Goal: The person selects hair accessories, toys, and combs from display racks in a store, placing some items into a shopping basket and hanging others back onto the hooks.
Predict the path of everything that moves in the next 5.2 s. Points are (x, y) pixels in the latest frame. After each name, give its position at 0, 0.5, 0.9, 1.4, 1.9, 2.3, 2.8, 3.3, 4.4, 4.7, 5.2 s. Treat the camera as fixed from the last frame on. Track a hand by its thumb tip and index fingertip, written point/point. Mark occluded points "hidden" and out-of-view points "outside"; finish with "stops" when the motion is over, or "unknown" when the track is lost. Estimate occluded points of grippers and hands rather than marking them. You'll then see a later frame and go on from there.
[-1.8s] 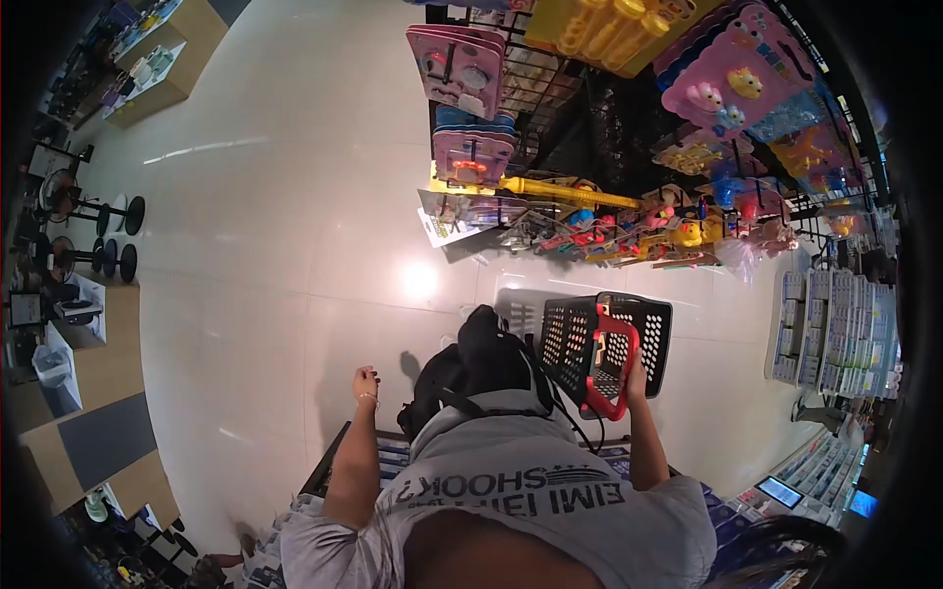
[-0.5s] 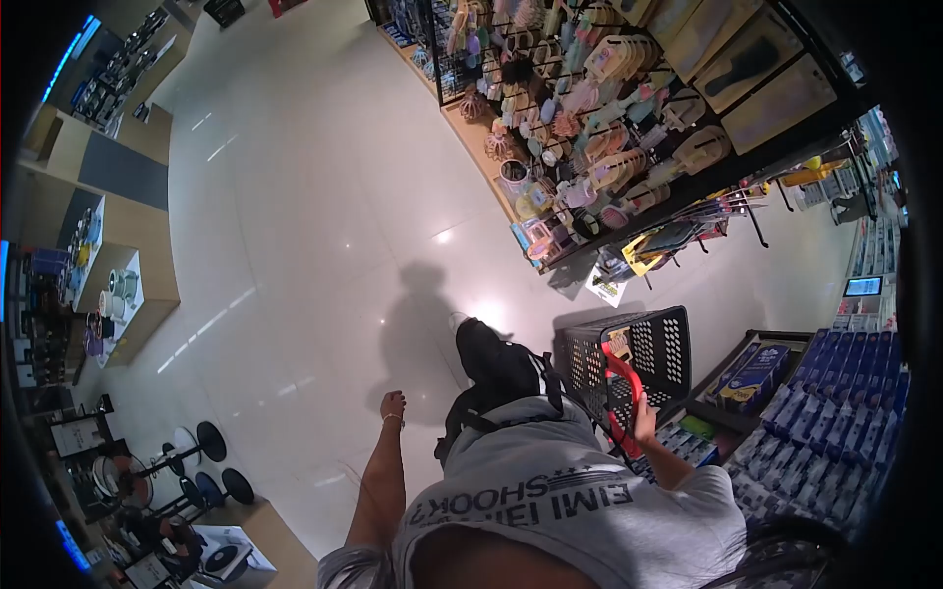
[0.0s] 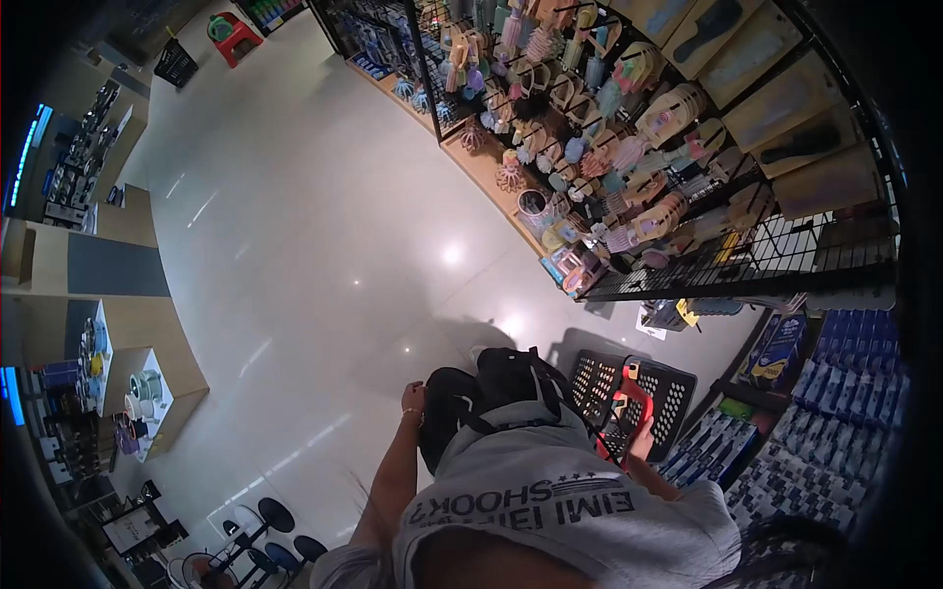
black shopping basket with red handle: (628, 403) (563, 370) (533, 331) (510, 273) (503, 254) (500, 281) (483, 297) (486, 305) (485, 302) (486, 305) (494, 304)
left hand: (420, 386)/(421, 381) (348, 298)/(351, 299) (355, 220)/(357, 225) (375, 159)/(379, 161) (371, 133)/(373, 138) (422, 151)/(422, 157) (433, 176)/(431, 180) (438, 175)/(436, 180) (429, 167)/(425, 170) (432, 165)/(430, 169) (406, 157)/(405, 163)
right hand: (650, 420)/(629, 435) (578, 378)/(553, 392) (537, 324)/(510, 339) (496, 253)/(470, 267) (473, 222)/(451, 237) (394, 273)/(395, 292) (372, 343)/(398, 358) (406, 373)/(410, 401) (410, 387)/(417, 410) (411, 391)/(417, 413) (420, 397)/(417, 409)

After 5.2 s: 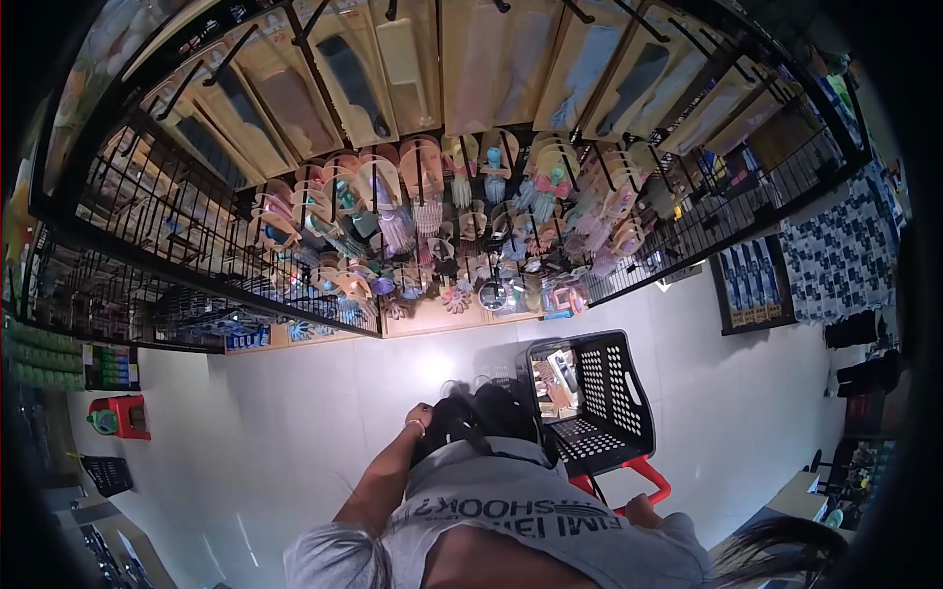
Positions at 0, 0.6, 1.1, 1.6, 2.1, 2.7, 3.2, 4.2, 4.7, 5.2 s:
straight black comb in yellow pack: (564, 375) (564, 375) (564, 375) (564, 375) (564, 375) (564, 375) (562, 362) (560, 371) (559, 376) (606, 375)
black handled comb in yellow pack: (531, 377) (531, 377) (531, 377) (531, 377) (531, 377) (531, 377) (531, 377) (532, 381) (544, 391) (572, 383)
pink vented hairbrush on card: (554, 383) (554, 383) (554, 383) (554, 383) (554, 383) (554, 383) (543, 372) (546, 366) hidden hidden
left hand: (431, 407)/(431, 408) (434, 397)/(434, 398) (437, 403)/(436, 405) (448, 392)/(446, 393) (533, 381)/(529, 380) (564, 379)/(559, 377) (539, 377)/(519, 375) (542, 380)/(520, 377) (556, 387)/(536, 385) (577, 375)/(577, 361)
right hand: (644, 496)/(646, 500) (643, 486)/(645, 493) (647, 487)/(649, 495) (649, 466)/(667, 468) (584, 402)/(596, 399) (561, 399)/(561, 402) (562, 382)/(575, 374) (542, 381)/(553, 373) (560, 387)/(569, 386) (612, 378)/(613, 377)

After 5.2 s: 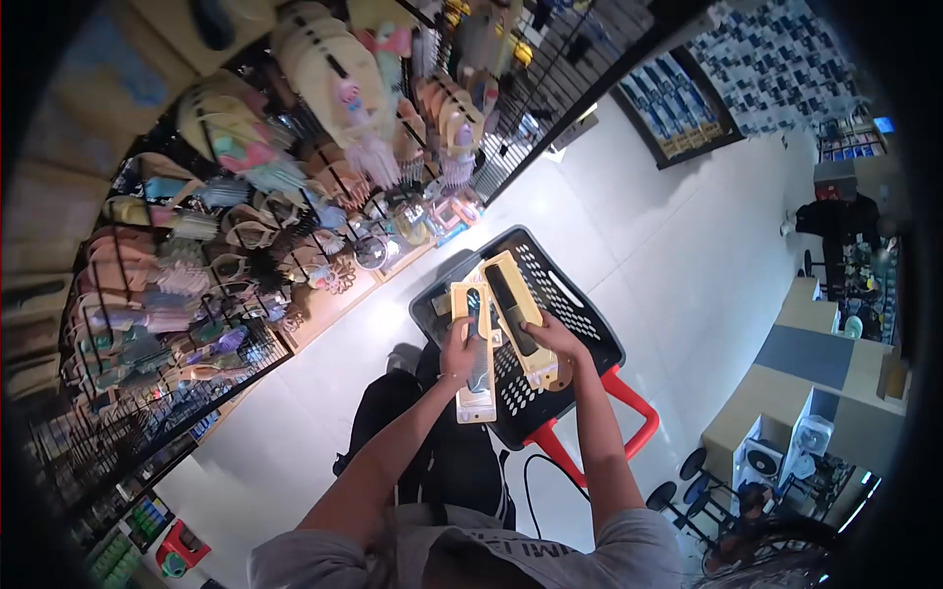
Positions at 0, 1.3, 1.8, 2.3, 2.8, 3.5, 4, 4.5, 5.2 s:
straight black comb in yellow pack: (517, 315) (220, 385) (193, 363) (135, 425) hidden (82, 482) hidden hidden hidden
black handled comb in yellow pack: (473, 350) (146, 393) (144, 452) (160, 502) (193, 511) (162, 564) (131, 548) (116, 551) (139, 552)
pink vented hairbrush on card: hidden (188, 368) (177, 417) (192, 470) (209, 479) (186, 537) (165, 524) (130, 520) (154, 522)
left hand: (474, 338)/(467, 320) (179, 436)/(190, 411) (150, 469)/(153, 452) (174, 511)/(176, 505) (194, 517)/(199, 512) (181, 583)/(174, 561) (171, 581)/(148, 557) (132, 578)/(111, 537) (151, 574)/(135, 541)
right hand: (521, 325)/(526, 315) (208, 471)/(198, 430) (185, 482)/(174, 457) (131, 503)/(85, 455) unknown

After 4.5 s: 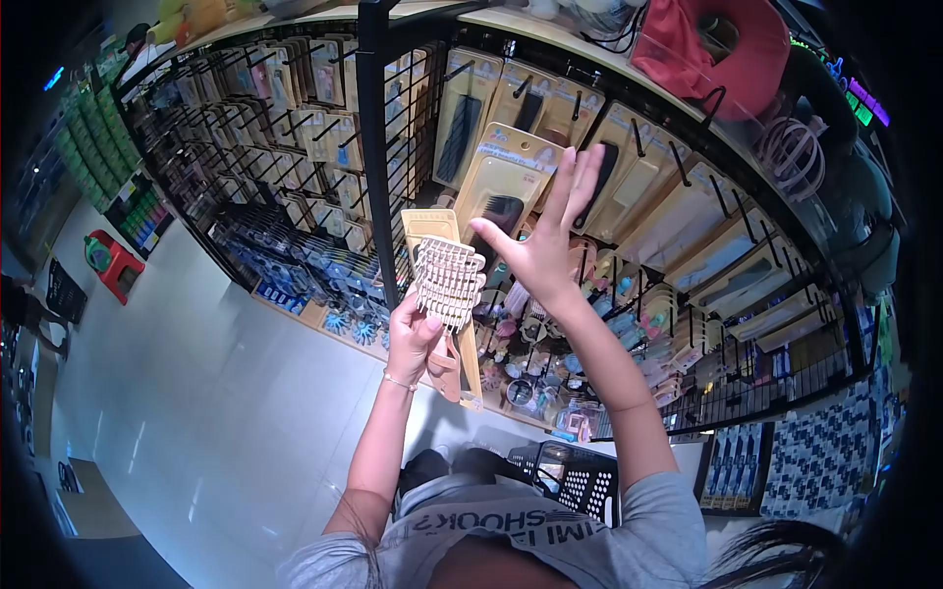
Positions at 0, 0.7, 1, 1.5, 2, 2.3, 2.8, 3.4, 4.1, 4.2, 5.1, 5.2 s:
straight black comb in yellow pack: (501, 199) (445, 171) (461, 139) stops
black handled comb in yellow pack: (441, 294) (416, 318) (432, 323) (438, 316) (520, 350) (556, 380) (512, 376) (538, 376) (499, 369) (491, 379) (488, 396) (486, 398)
pink vented hairbrush on card: (446, 309) (426, 331) (441, 330) (458, 316) (575, 356) (629, 374) (554, 388) (558, 404) (573, 414) (571, 409) (566, 333) (564, 332)
left hand: (439, 319)/(445, 286) (417, 340)/(420, 312) (433, 329)/(433, 312) (457, 320)/(452, 313) (532, 370)/(527, 361) (561, 388)/(555, 382) (517, 365)/(512, 365) (540, 392)/(536, 385) (507, 369)/(507, 367) (497, 374)/(497, 373) (498, 394)/(495, 391) (495, 395)/(493, 392)
right hand: (480, 223)/(552, 155) (438, 128)/(480, 75) (455, 118)/(490, 70) (479, 275)/(490, 244) (589, 343)/(608, 326) (661, 373)/(667, 365) (580, 403)/(580, 397) (564, 418)/(583, 391) (573, 400)/(573, 396) (576, 393)/(574, 391) (571, 311)/(572, 314) (569, 311)/(570, 313)

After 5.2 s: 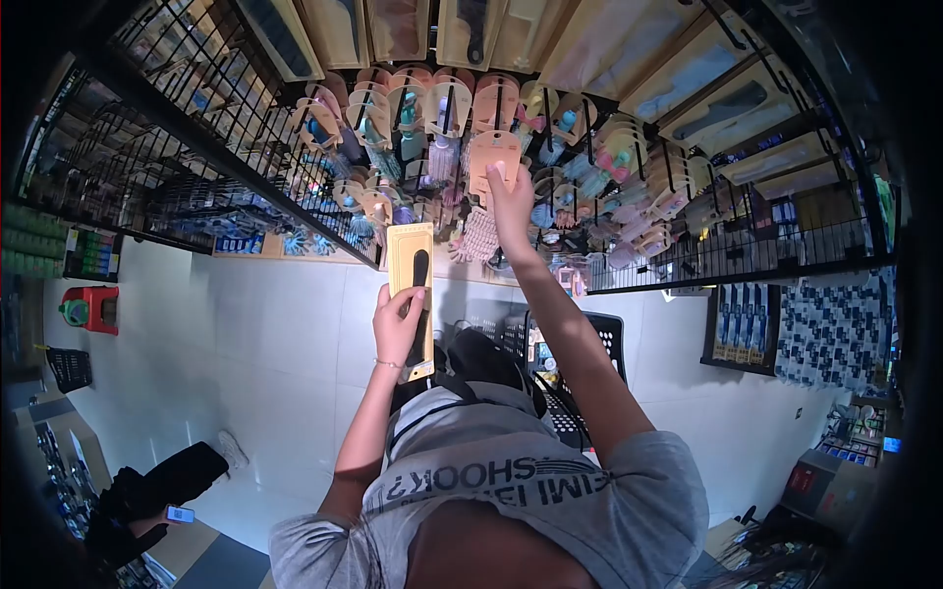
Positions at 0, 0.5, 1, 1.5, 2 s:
black handled comb in yellow pack: (413, 299) (416, 294) (414, 293) (424, 268) (507, 289)
pink vented hairbrush on card: (486, 197) (487, 146) (488, 132) stops
left hand: (422, 294)/(421, 290) (422, 293)/(424, 288) (417, 292)/(423, 287) (422, 275)/(424, 255) (451, 298)/(420, 251)
right hand: (491, 168)/(496, 169) (492, 142)/(497, 146) (500, 127)/(509, 127) (473, 326)/(467, 320) (566, 268)/(563, 270)

